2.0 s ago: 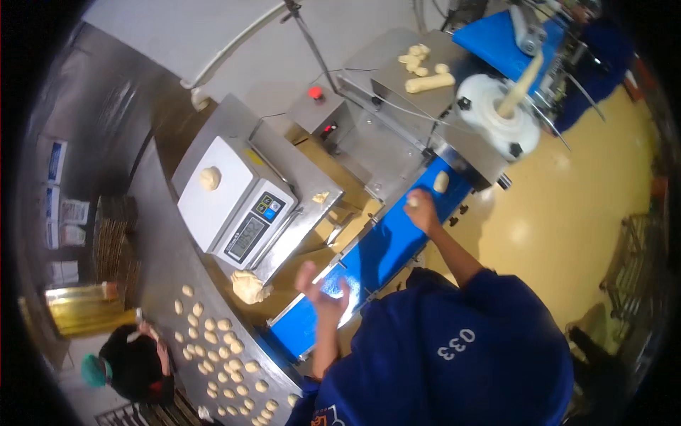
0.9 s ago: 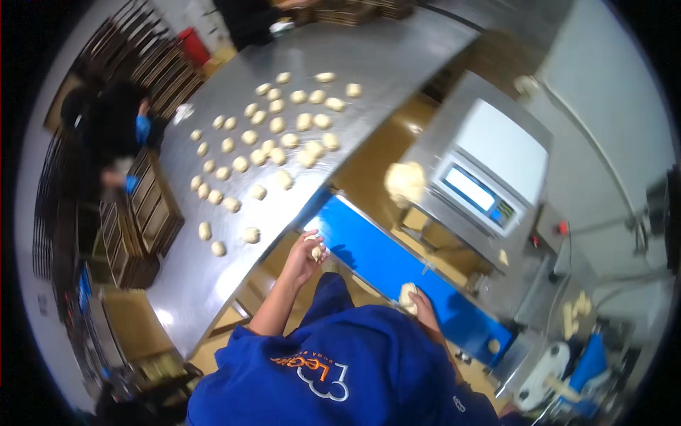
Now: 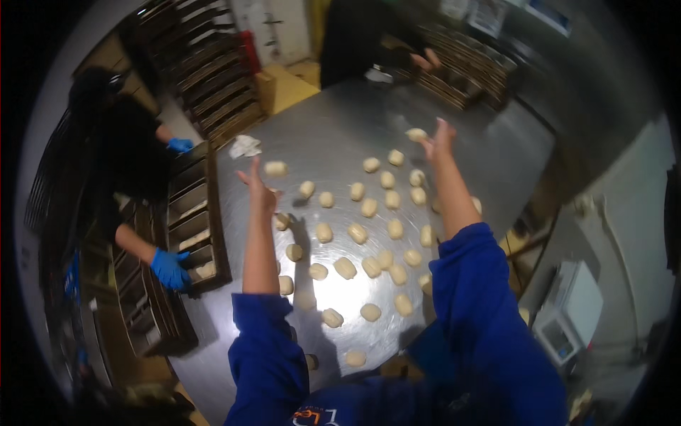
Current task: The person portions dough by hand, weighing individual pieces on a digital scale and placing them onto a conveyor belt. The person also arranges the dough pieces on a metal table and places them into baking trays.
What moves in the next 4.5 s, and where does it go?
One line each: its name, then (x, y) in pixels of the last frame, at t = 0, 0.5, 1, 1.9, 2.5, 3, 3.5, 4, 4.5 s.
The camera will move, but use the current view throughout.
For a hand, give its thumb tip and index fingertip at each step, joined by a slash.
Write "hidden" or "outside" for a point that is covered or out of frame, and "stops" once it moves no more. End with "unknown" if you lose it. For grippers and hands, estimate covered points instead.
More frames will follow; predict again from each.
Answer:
round dough piece: (276, 168) (283, 154) stops
handful of dough pieces: hidden hidden (532, 423) (532, 423) (532, 423) (532, 423) (528, 425) outside (584, 399)
handful of dough pieces: hidden (524, 415) (524, 415) (524, 415) (524, 415) (524, 415) (505, 409) (520, 413) (510, 411)
left hand: (256, 163)/(246, 173) (473, 325)/(468, 315) (505, 322)/(517, 307) (500, 335)/(517, 323) (502, 346)/(518, 322) (494, 392)/(509, 382) (484, 404)/(498, 399) (504, 418)/(514, 404) (506, 414)/(506, 410)
right hand: (436, 117)/(446, 125) (447, 390)/(448, 384) (476, 411)/(478, 406) (489, 415)/(492, 411) (465, 415)/(469, 410) (475, 400)/(483, 389) (502, 417)/(511, 410) outside/(504, 425) (568, 390)/(572, 381)

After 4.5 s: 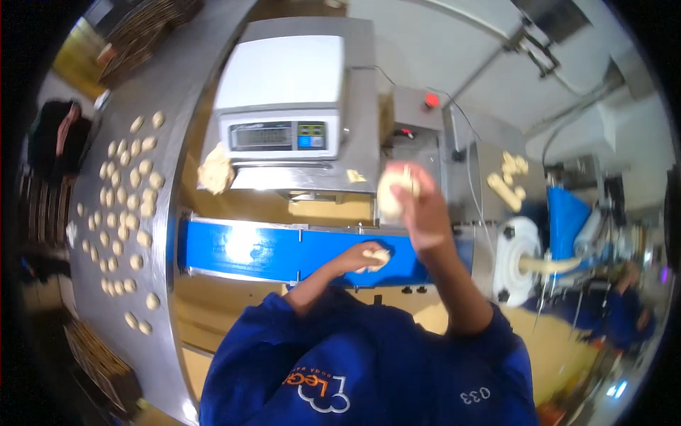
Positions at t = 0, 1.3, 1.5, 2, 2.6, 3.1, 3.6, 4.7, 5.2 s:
handful of dough pieces: (394, 195) (328, 46) (292, 40) (75, 192) (85, 189) hidden hidden hidden hidden
handful of dough pieces: (375, 258) (140, 336) (105, 344) (112, 316) (69, 299) hidden hidden hidden hidden
oval dough piece: hidden hidden hidden hidden hidden (350, 255) (372, 281) (279, 58) (279, 58)
handful of dough pieces: hidden hidden hidden hidden hidden (379, 255) (383, 264) (404, 307) (406, 322)
round dough piece: hidden hidden hidden hidden hidden hidden (459, 270) (459, 270) (376, 199)
left hand: (383, 262)/(385, 255) (156, 323)/(156, 316) (120, 329)/(119, 329) (130, 312)/(123, 316) (78, 284)/(83, 289) (135, 238)/(117, 237) (335, 270)/(344, 251) (418, 261)/(430, 235) (366, 209)/(376, 179)
right hand: (390, 189)/(390, 171) (318, 54)/(329, 40) (287, 29)/(289, 34) (73, 189)/(74, 185) (92, 195)/(80, 183) (325, 256)/(329, 244) (368, 270)/(368, 262) (399, 302)/(398, 294) (407, 314)/(409, 309)

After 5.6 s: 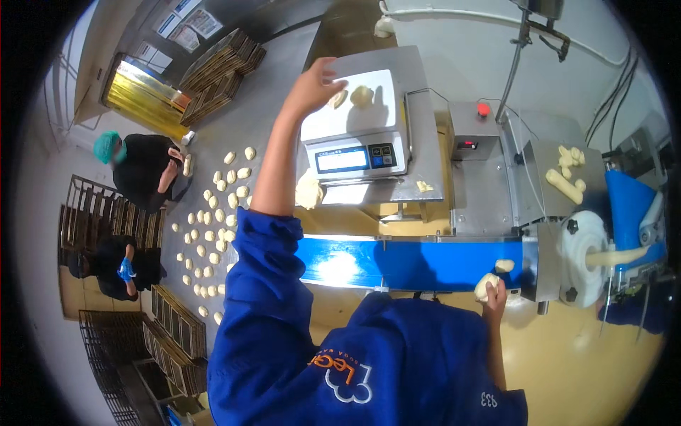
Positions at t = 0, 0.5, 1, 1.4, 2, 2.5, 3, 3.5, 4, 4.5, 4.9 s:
oval dough piece: (338, 98) (286, 109) (235, 313) (235, 344) (226, 315) (270, 216) (310, 190) (309, 196) (229, 276) hidden hidden
handful of dough pieces: (486, 286) (444, 282) (309, 253) (173, 196) hidden hidden hidden hidden hidden hidden hidden
small dough scrap: hidden hidden hidden hidden hidden hidden (320, 193) (344, 215) hidden hidden hidden
small dough scrap: hidden hidden hidden hidden hidden hidden hidden hidden hidden (319, 204) (336, 237)
left hand: (346, 85)/(332, 61) (281, 107)/(284, 100) (220, 306)/(223, 302) (224, 337)/(226, 336) (215, 314)/(220, 307) (265, 212)/(272, 208) (302, 182)/(313, 176) (299, 189)/(313, 184) (233, 278)/(224, 273) (268, 247)/(251, 233) (325, 208)/(330, 199)
right hand: (489, 284)/(489, 277) (447, 284)/(452, 274) (321, 240)/(323, 242) (176, 190)/(175, 192) (218, 242)/(223, 244) (320, 218)/(315, 205) (322, 209)/(318, 202) (351, 221)/(346, 209) (320, 241)/(320, 228) (327, 209)/(322, 204) (340, 240)/(339, 238)

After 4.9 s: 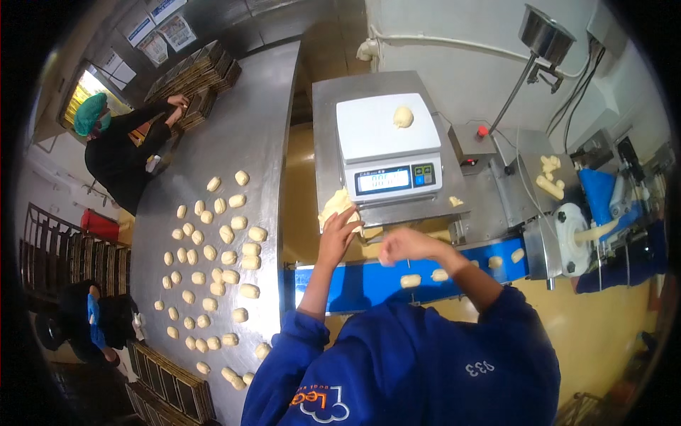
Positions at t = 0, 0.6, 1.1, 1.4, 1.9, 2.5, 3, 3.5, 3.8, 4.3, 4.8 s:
round dough piece: (403, 117) (403, 117) (418, 124) (424, 123) (260, 327) hidden hidden hidden hidden hidden hidden
small dough scrap: (384, 258) (392, 108) hidden hidden hidden hidden hidden hidden hidden hidden hidden
handful of dough pieces: hidden hidden hidden hidden hidden hidden (353, 288) (353, 288) (348, 286) (380, 286) (389, 276)
oval dough piece: hidden hidden hidden hidden hidden (412, 280) (403, 281) (383, 282) (408, 242) (447, 214) (427, 164)
left hand: (355, 232)/(362, 220) (331, 285)/(322, 267) (327, 308)/(317, 292) (325, 315)/(315, 299) (257, 330)/(257, 319) (220, 380)/(208, 388) (247, 387)/(240, 384) (242, 371)/(225, 366) (348, 299)/(353, 283) (390, 286)/(379, 287) (386, 280)/(380, 278)
right hand: (390, 260)/(387, 258) (393, 108)/(388, 105) (419, 115)/(417, 112) (427, 122)/(423, 113) (261, 320)/(261, 316) (361, 290)/(352, 282) (410, 267)/(403, 263) (389, 290)/(379, 281) (409, 230)/(396, 228) (436, 218)/(431, 212) (426, 276)/(424, 266)

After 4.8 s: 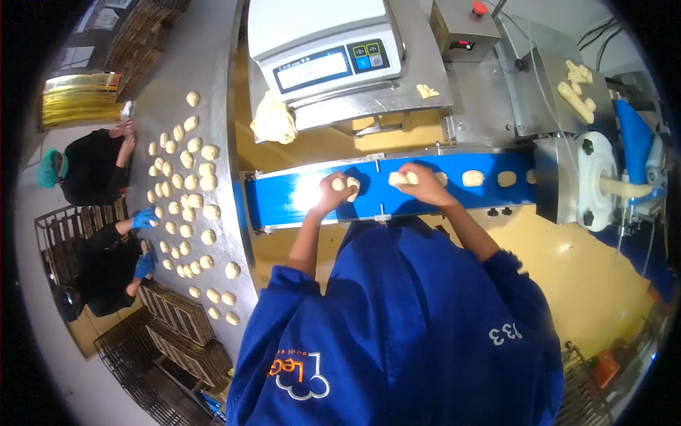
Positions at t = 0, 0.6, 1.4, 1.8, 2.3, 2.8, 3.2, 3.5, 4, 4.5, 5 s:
handful of dough pieces: (346, 186) (304, 14) (118, 232) (138, 250) (155, 226) hidden hidden hidden hidden hidden hidden
oval dough piece: (362, 43) outside hidden hidden hidden hidden hidden hidden hidden hidden hidden
handful of dough pieces: (402, 179) (416, 189) (301, 161) (152, 114) (165, 116) hidden hidden hidden hidden hidden hidden
handful of dough pieces: hidden hidden hidden hidden hidden hidden (385, 185) (390, 182) (398, 178) (418, 183) (354, 204)
handful of dough pieces: hidden hidden hidden hidden hidden hidden (488, 177) (488, 177) (473, 172) (501, 178) (487, 172)
left hand: (353, 187)/(346, 185) (329, 27)/outside (133, 216)/(126, 185) (146, 239)/(141, 238) (159, 215)/(157, 216) (122, 185)/(118, 190) (190, 165)/(174, 157) (352, 180)/(354, 160) (393, 187)/(402, 177) (414, 195)/(421, 172) (354, 210)/(359, 197)
right hand: (400, 184)/(398, 171) (421, 204)/(412, 194) (327, 149)/(322, 143) (171, 99)/(177, 88) (177, 105)/(175, 90) (187, 185)/(177, 177) (389, 192)/(386, 175) (365, 195)/(360, 182) (464, 187)/(460, 173) (491, 183)/(494, 167) (484, 170)/(483, 162)

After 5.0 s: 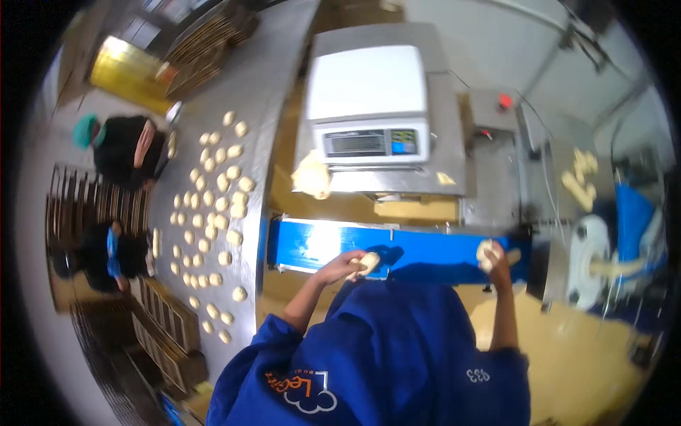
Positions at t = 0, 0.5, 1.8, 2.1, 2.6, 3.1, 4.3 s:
handful of dough pieces: (366, 263) (246, 272) hidden hidden hidden hidden hidden
handful of dough pieces: (487, 253) (288, 223) (189, 123) hidden hidden hidden hidden
handful of dough pieces: hidden hidden hidden (446, 251) (456, 251) (522, 272) (495, 319)
handful of dough pieces: hidden hidden hidden (488, 261) (488, 261) (474, 260) (497, 252)
oval dough piece: hidden hidden hidden (517, 262) (517, 262) (513, 264) (489, 310)
left hand: (365, 268)/(371, 257) (243, 273)/(247, 262) (151, 199)/(137, 203) (208, 233)/(196, 223) (402, 243)/(409, 225) (462, 260)/(472, 253) (496, 257)/(493, 249)
right hand: (486, 252)/(486, 244) (296, 215)/(293, 207) (209, 121)/(199, 110) (331, 261)/(328, 254) (439, 248)/(456, 243) (493, 271)/(497, 260) (495, 316)/(486, 302)

